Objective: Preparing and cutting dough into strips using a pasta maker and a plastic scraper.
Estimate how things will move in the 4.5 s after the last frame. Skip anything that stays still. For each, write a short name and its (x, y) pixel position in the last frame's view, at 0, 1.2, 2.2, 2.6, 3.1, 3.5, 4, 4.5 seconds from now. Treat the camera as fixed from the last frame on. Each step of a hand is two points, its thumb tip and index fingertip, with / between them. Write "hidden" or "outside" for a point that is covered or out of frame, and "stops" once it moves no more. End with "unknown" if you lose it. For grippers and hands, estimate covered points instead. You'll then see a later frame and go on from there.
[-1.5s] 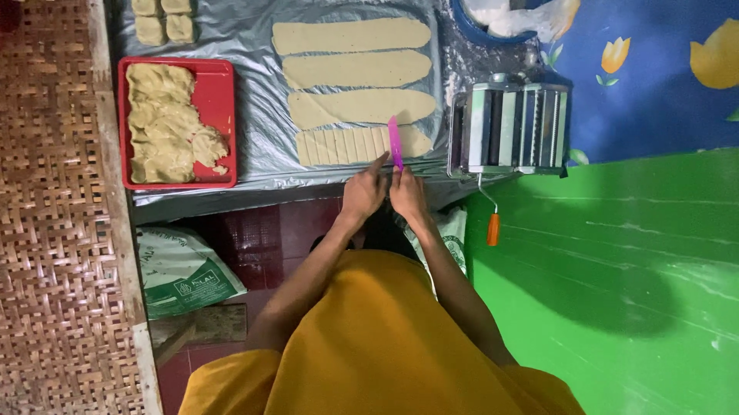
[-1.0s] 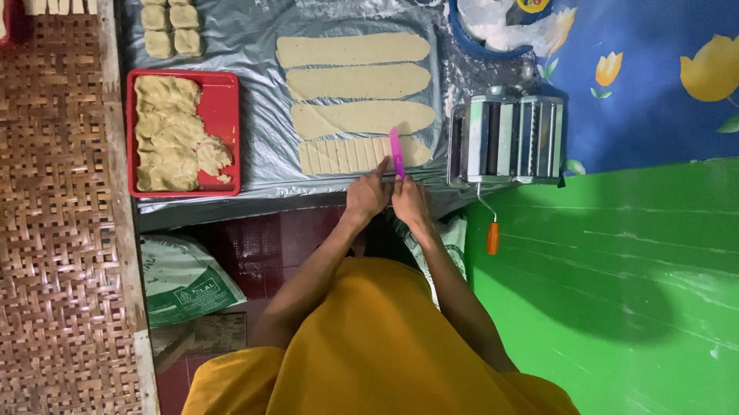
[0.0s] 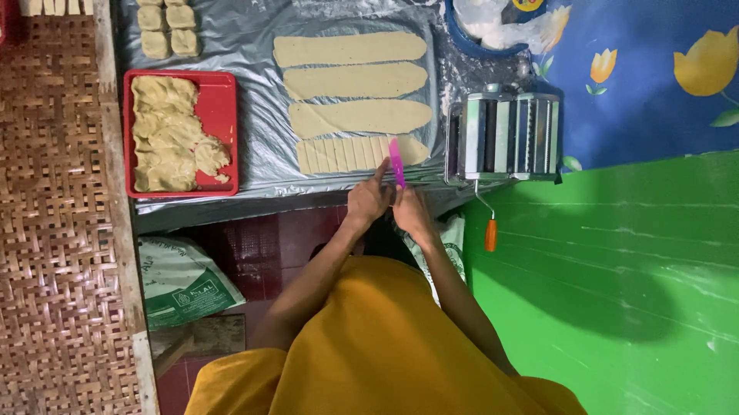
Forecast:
pink plastic scraper: (398, 169) (407, 160) (403, 161) (406, 178) (405, 174) (410, 159) stops
left hand: (391, 189)/(385, 156) (398, 190)/(394, 156) (400, 190)/(392, 158) (397, 196)/(391, 159) (397, 191)/(390, 158) (396, 188)/(397, 162) stops
right hand: (399, 185)/(398, 192) (406, 176)/(409, 185) (404, 177)/(404, 187) (406, 195)/(407, 207) (405, 191)/(406, 204) (409, 175)/(411, 184) stops

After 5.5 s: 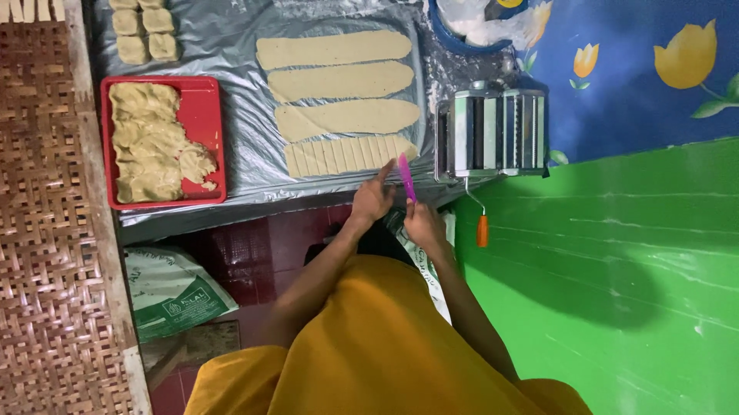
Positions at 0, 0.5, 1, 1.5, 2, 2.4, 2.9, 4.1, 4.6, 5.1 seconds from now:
pink plastic scraper: (408, 184) (419, 168) (428, 195) (440, 193) (426, 185) (428, 176) (454, 184) (397, 177) (326, 171) (306, 179)
rounded dough end piece: (412, 150) (409, 150) (405, 151) (409, 137) (407, 129) (406, 134) (404, 140) (270, 179) (191, 189) (199, 174)
left hand: (394, 188)/(392, 156) (396, 188)/(396, 165) (404, 168)/(412, 156) (403, 156)/(410, 147) (407, 133)/(407, 127) (402, 155)/(401, 151) (403, 152)/(408, 143) (258, 181)/(256, 173) (195, 201)/(181, 184) (210, 193)/(210, 189)
right hand: (409, 201)/(411, 214) (414, 185)/(414, 194) (423, 215)/(420, 224) (437, 211)/(432, 222) (427, 207)/(426, 220) (426, 199)/(423, 209) (450, 205)/(444, 218) (400, 199)/(399, 211) (329, 196)/(334, 207) (309, 203)/(315, 214)

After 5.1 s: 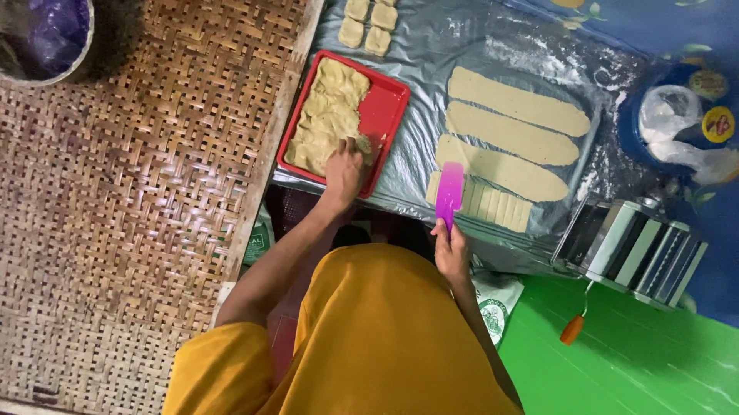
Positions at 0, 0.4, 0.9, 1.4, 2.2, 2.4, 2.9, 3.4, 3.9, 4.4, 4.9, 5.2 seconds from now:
pink plastic scraper: (448, 199) (443, 199) (447, 200) (449, 204) (449, 200) (447, 201) (450, 203) (441, 160) (441, 158) (439, 172) (438, 186) (459, 183)
left hand: (356, 164)/(357, 160) (366, 158)/(361, 154) (353, 149)/(371, 136) (355, 140)/(366, 140) (358, 162)/(373, 137) (355, 154)/(356, 149) (367, 155)/(374, 143) (423, 162)/(432, 147) (431, 164)/(438, 144) (431, 164)/(438, 144) (429, 162)/(435, 143) (427, 159)/(428, 149)
right hand: (441, 221)/(436, 232) (436, 221)/(432, 228) (439, 221)/(434, 229) (439, 224)/(435, 234) (439, 222)/(436, 229) (439, 221)/(437, 231) (445, 221)/(443, 219) (439, 178)/(443, 180) (428, 178)/(433, 184) (430, 196)/(432, 201) (431, 210)/(434, 217) (453, 207)/(448, 209)

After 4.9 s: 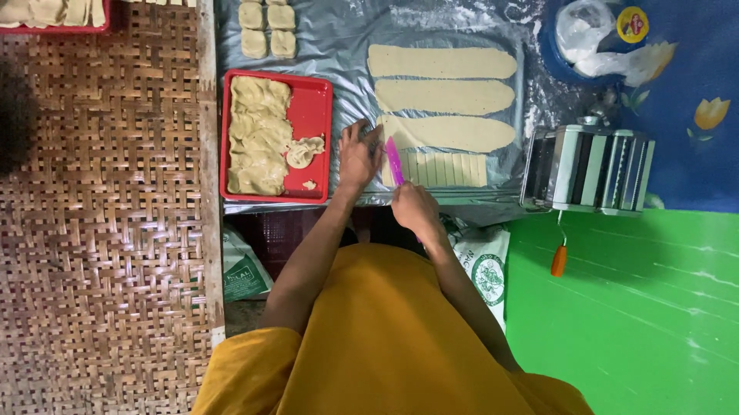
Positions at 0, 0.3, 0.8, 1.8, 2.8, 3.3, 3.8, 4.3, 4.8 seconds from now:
pink plastic scraper: (396, 167) (415, 158) (439, 169) (423, 167) (400, 142) stops
thin dough trimming: (381, 127) (378, 140) (302, 143) hidden hidden hidden hidden hidden hidden
left hand: (380, 147)/(379, 126) (377, 144)/(374, 134) (300, 144)/(291, 134) (310, 148)/(308, 150) (384, 154)/(387, 131) stops
right hand: (397, 192)/(403, 197) (417, 182)/(413, 185) (440, 195)/(433, 201) (426, 191)/(422, 190) (402, 162)/(406, 166) (400, 163)/(404, 167) (400, 163)/(403, 168) (395, 163)/(398, 170) (393, 163)/(396, 172)

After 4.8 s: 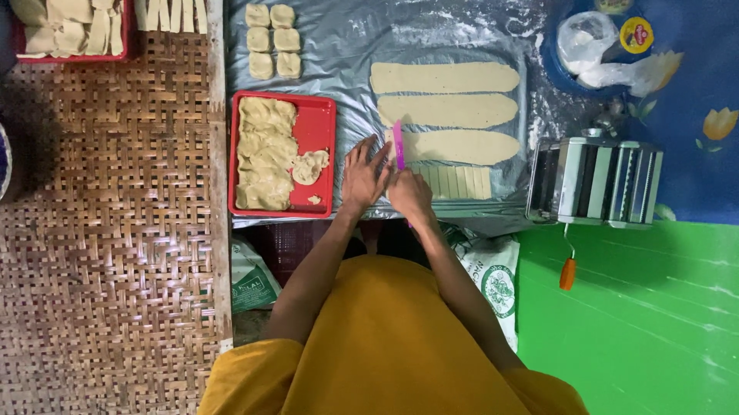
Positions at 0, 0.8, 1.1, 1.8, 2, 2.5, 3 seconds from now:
pink plastic scraper: (400, 152) (406, 182) (408, 186) (411, 157) stops
left hand: (391, 164)/(389, 143) (391, 166)/(389, 144) (390, 166)/(389, 144) (396, 177)/(397, 149) (405, 183)/(402, 152) stops
right hand: (395, 174)/(399, 182) (405, 202)/(408, 209) (408, 207)/(412, 215) (409, 177)/(414, 186) stops

